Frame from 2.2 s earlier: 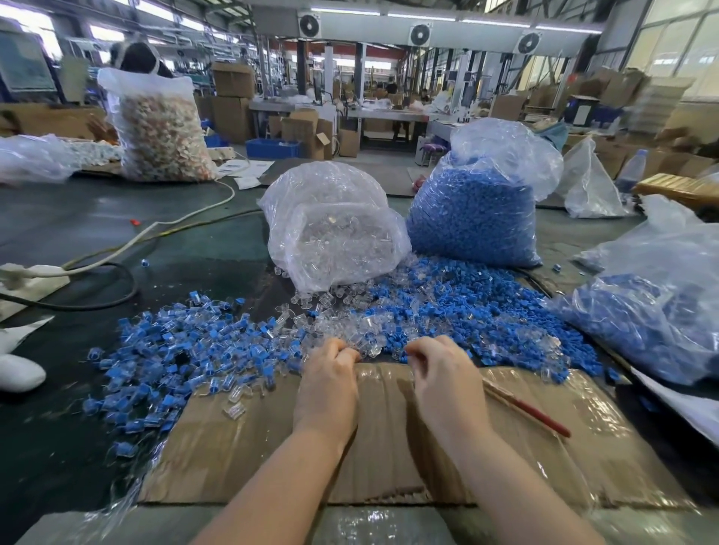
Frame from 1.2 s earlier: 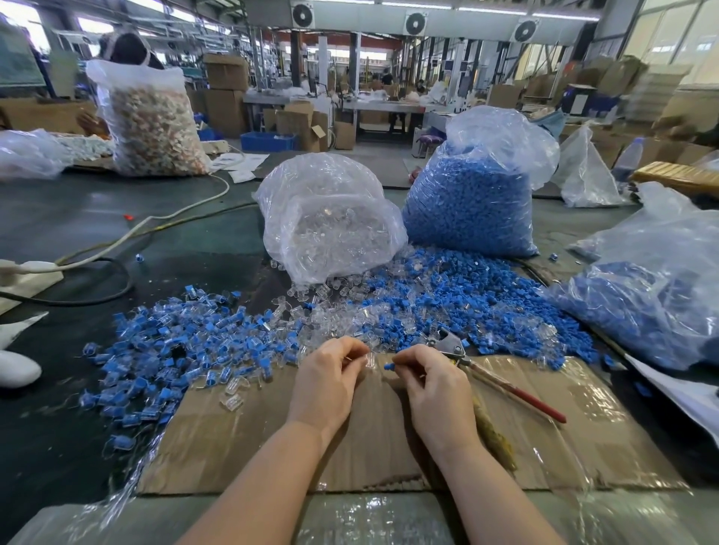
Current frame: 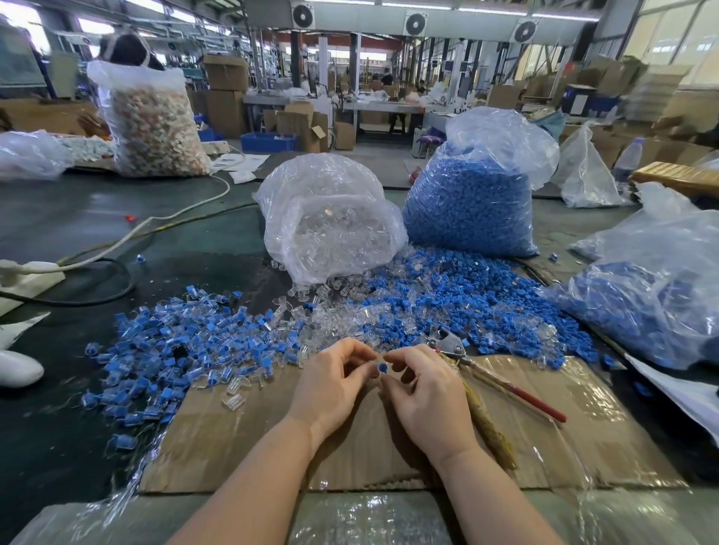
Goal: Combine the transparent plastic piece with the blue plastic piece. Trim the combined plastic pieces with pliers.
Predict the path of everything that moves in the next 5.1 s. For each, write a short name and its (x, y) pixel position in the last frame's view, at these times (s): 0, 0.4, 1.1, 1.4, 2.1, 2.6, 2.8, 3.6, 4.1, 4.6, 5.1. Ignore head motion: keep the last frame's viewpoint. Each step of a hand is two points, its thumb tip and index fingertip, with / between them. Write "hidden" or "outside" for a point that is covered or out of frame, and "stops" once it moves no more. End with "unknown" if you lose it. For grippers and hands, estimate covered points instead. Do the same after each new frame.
red and yellow handled pliers: (479, 383) (479, 383) (479, 383) (479, 383) (450, 370) (418, 384) (420, 385) (426, 384) (427, 386) (466, 398) (476, 390)
small blue plastic piece: (383, 367) (381, 367) (381, 369) (380, 369) (367, 345) (364, 336) (367, 337) (373, 341) (372, 340) hidden hidden
small transparent plastic piece: (375, 366) (374, 366) (375, 368) (375, 369) (363, 349) (360, 339) (364, 340) (369, 345) (368, 344) hidden hidden
left hand: (374, 363)/(380, 357) (374, 362)/(384, 357) (378, 365)/(385, 362) (377, 365)/(382, 362) (365, 347)/(367, 341) (359, 337)/(361, 332) (362, 337)/(364, 335) (365, 347)/(367, 343) (366, 342)/(367, 338) (285, 316)/(290, 306) (353, 335)/(355, 321)
right hand: (381, 374)/(381, 360) (380, 373)/(377, 357) (378, 376)/(372, 359) (402, 368)/(410, 342) (441, 364)/(450, 373) (420, 425)/(408, 394) (432, 421)/(409, 407) (438, 422)/(398, 400) (431, 421)/(395, 398) (443, 402)/(464, 346) (492, 356)/(491, 339)

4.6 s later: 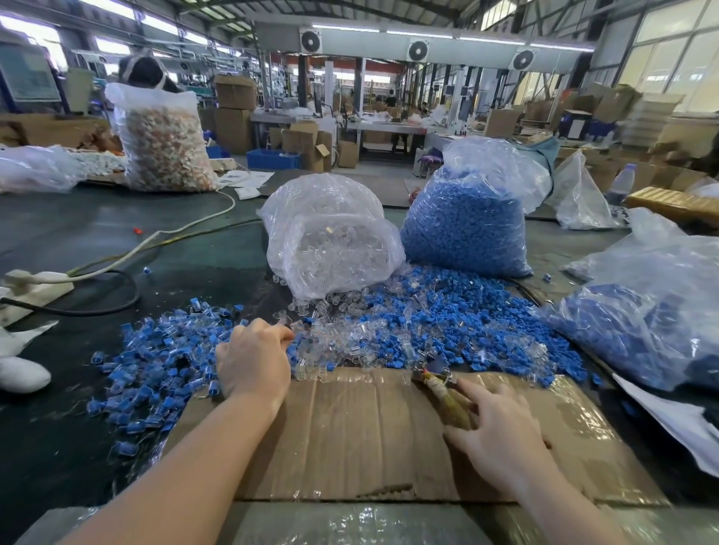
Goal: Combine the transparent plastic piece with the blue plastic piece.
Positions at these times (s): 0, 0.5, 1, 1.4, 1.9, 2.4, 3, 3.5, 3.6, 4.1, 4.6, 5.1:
small transparent plastic piece: hidden hidden hidden hidden hidden (361, 374) (378, 382) (376, 381) (376, 383) (379, 385) (373, 383) (373, 381)
left hand: (286, 329)/(291, 320) (350, 349)/(352, 336) (356, 359)/(360, 324) (364, 361)/(373, 342) (354, 363)/(362, 335) (375, 377)/(373, 352) (378, 380)/(379, 369) (375, 383)/(379, 366) (373, 381)/(379, 365) (375, 378)/(380, 373) (370, 377)/(378, 371) (372, 375)/(377, 377)
right hand: (436, 416)/(457, 362) (484, 372)/(483, 356) (472, 353)/(476, 353) (490, 351)/(476, 349) (386, 368)/(376, 367) (395, 377)/(390, 381) (392, 375)/(389, 379) (393, 375)/(388, 381) (393, 375)/(388, 380) (392, 376)/(388, 381) stops

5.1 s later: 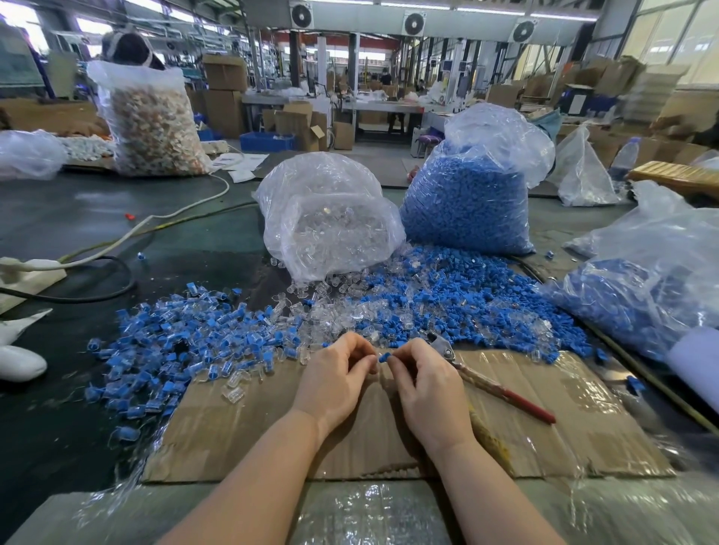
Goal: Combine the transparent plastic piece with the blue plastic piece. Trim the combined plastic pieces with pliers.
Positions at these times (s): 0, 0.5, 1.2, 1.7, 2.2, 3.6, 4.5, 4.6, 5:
red and yellow handled pliers: (474, 382) (474, 382) (474, 382) (450, 383) (443, 353) (415, 344) (463, 375) (463, 379) (471, 380)
small blue plastic piece: (384, 357) (383, 362) (382, 365) (377, 357) (372, 336) (364, 314) hidden hidden hidden
small transparent plastic piece: (375, 362) (377, 366) (374, 361) (372, 358) (368, 341) (360, 319) hidden hidden hidden
left hand: (374, 356)/(380, 357) (381, 366)/(383, 358) (378, 360)/(383, 356) (373, 352)/(373, 349) (368, 338)/(369, 335) (356, 317)/(357, 315) (282, 307)/(287, 302) (271, 311)/(279, 302) (332, 323)/(332, 311)
right hand: (389, 355)/(392, 363) (384, 359)/(390, 367) (373, 371)/(373, 355) (429, 383)/(478, 353) (437, 350)/(446, 369) (429, 387)/(391, 368) (446, 385)/(462, 342) (447, 388)/(467, 341) (484, 350)/(488, 333)

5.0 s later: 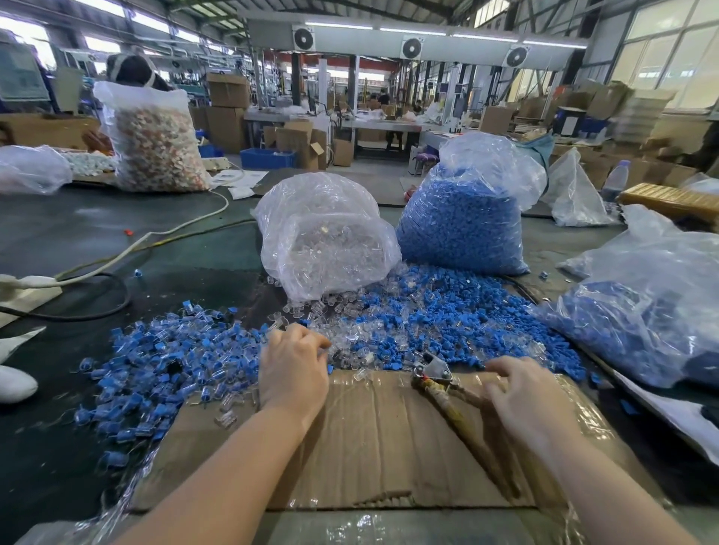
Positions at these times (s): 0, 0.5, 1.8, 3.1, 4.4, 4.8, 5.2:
red and yellow handled pliers: (462, 411) (462, 411) (462, 411) (462, 411) (462, 411) (462, 411) (448, 396)
small blue plastic piece: hidden hidden hidden (374, 382) (376, 388) (374, 388) (369, 368)
small transparent plastic piece: hidden hidden (369, 359) (363, 380) hidden (369, 387) (366, 363)
left hand: (328, 344)/(328, 332) (353, 362)/(353, 338) (367, 371)/(378, 360) (363, 376)/(369, 372) (373, 384)/(379, 379) (370, 383)/(372, 381) (365, 370)/(366, 365)
right hand: (478, 373)/(482, 356) (470, 350)/(465, 342) (398, 379)/(384, 365) (378, 383)/(384, 390) (367, 394)/(367, 376) (423, 383)/(450, 358) (440, 397)/(468, 390)

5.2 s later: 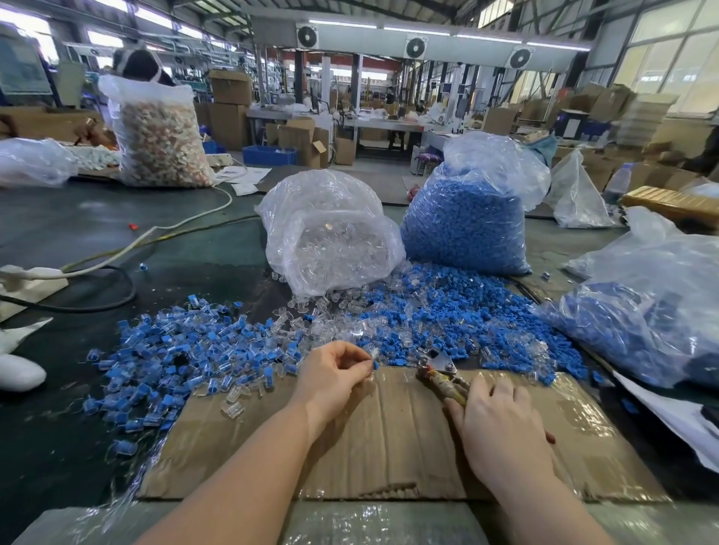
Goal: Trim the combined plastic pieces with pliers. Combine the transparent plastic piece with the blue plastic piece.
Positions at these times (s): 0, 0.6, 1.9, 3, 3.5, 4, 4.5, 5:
red and yellow handled pliers: (454, 391) (407, 369) (417, 382) (474, 399) stops
small blue plastic piece: (374, 363) (366, 338) (372, 349) hidden hidden hidden hidden hidden
small transparent plastic piece: (372, 358) (363, 340) (368, 351) hidden hidden hidden hidden hidden
left hand: (371, 365)/(371, 360) (362, 343)/(362, 340) (366, 349)/(367, 346) (360, 356)/(360, 344) (354, 356)/(359, 334) (350, 359)/(361, 343) (348, 357)/(351, 330) (367, 369)/(368, 360)
right hand: (444, 393)/(472, 387) (396, 368)/(406, 392) (421, 412)/(408, 406) (462, 354)/(456, 347) (455, 349)/(445, 348) (390, 357)/(386, 358) (403, 371)/(394, 367) (394, 374)/(393, 377)

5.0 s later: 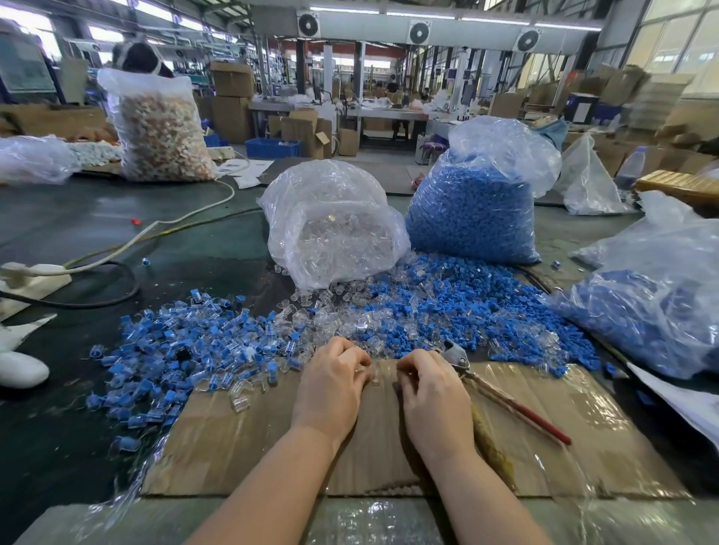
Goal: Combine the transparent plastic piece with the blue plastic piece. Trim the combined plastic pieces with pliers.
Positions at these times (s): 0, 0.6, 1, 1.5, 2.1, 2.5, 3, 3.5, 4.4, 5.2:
red and yellow handled pliers: (481, 392) (481, 392) (481, 392) (481, 392) (481, 392) (481, 392) (481, 392) (481, 392) (481, 392) (449, 374)
small blue plastic piece: hidden hidden hidden (385, 366) (382, 368) (383, 372) (379, 372) (381, 374) (379, 373) (367, 341)
small transparent plastic piece: (367, 370) (362, 363) (373, 363) (375, 367) (375, 372) (377, 374) (374, 373) (375, 373) (375, 371) (364, 346)
left hand: (371, 363)/(372, 354) (364, 358)/(370, 332) (379, 362)/(376, 344) (368, 367)/(378, 359) (373, 368)/(380, 363) (373, 370)/(383, 367) (371, 366)/(380, 363) (372, 367)/(381, 365) (376, 370)/(377, 365) (363, 346)/(365, 342)
right hand: (399, 368)/(397, 371) (397, 369)/(394, 373) (396, 368)/(394, 371) (388, 365)/(393, 374) (384, 369)/(389, 374) (383, 370)/(387, 374) (377, 379)/(372, 362) (377, 377)/(374, 364) (390, 376)/(395, 352) (442, 361)/(447, 379)

